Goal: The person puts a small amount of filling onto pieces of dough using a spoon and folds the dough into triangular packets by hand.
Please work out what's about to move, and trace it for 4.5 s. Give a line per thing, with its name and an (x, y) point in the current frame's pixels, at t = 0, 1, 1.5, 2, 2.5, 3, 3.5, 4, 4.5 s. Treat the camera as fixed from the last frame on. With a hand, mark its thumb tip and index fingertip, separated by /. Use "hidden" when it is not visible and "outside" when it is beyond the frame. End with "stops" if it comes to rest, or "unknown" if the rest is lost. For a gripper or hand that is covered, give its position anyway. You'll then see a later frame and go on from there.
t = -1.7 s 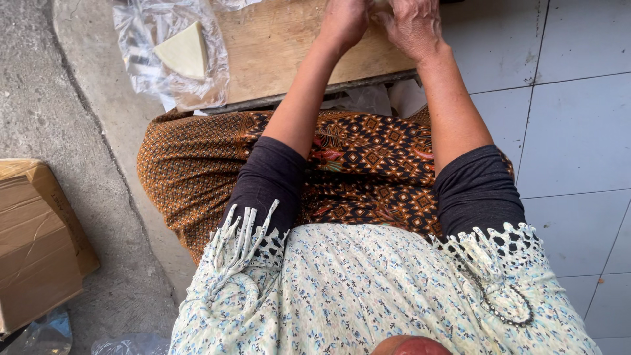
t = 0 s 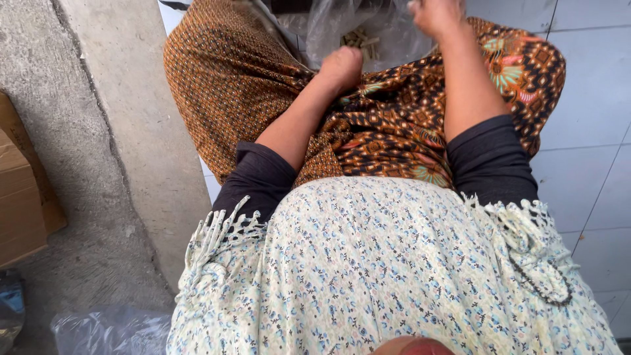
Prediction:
left hand: (358, 75)/(355, 72) outside outside outside outside outside outside outside outside

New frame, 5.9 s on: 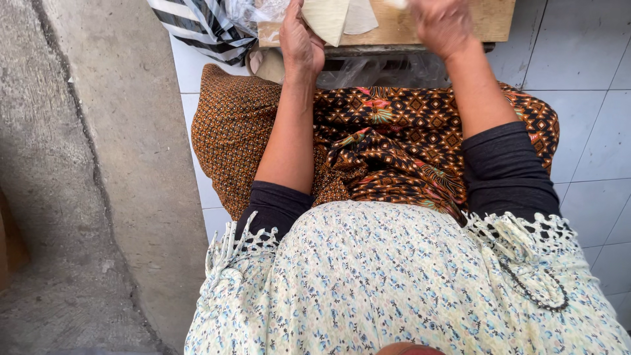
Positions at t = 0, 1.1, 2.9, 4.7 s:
stack of triangular dough wrappers: (325, 18) (371, 34) (352, 33) (371, 39)
single triangular dough wrapper: (396, 3) outside stops
single triangular dough wrapper: hidden hidden (407, 20) (439, 5)
left hand: (293, 1)/outside (353, 14)/(371, 20) (337, 13)/(344, 14) (361, 22)/(366, 22)
right hand: (416, 16)/(416, 18) (370, 40)/(372, 30) (426, 30)/(419, 31) unknown

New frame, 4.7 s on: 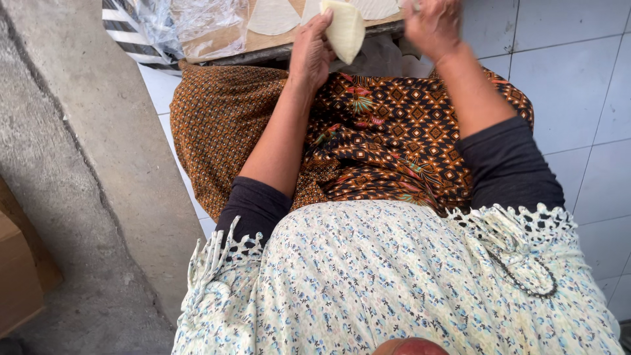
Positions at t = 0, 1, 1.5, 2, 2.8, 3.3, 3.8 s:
stack of triangular dough wrappers: (344, 30) (348, 29) (336, 27) (333, 22) (340, 22) (336, 24) (329, 23)
left hand: (330, 14)/(337, 11) (342, 19)/(346, 6) (330, 23)/(330, 12) (321, 11)/(329, 15) (331, 18)/(332, 6) (327, 20)/(329, 12) (319, 14)/(325, 7)

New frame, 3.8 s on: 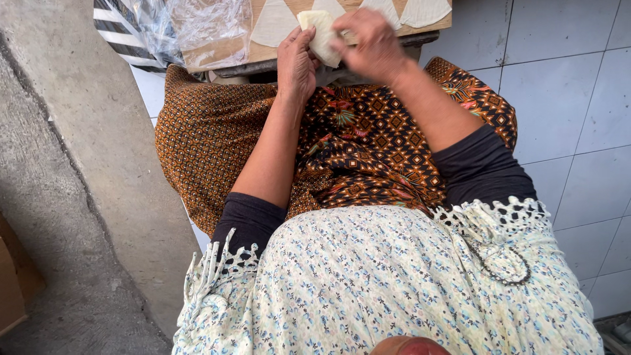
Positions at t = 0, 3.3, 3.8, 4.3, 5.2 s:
stack of triangular dough wrappers: (320, 36) (194, 15) stops
left hand: (310, 28)/(316, 22) outside outside outside outside

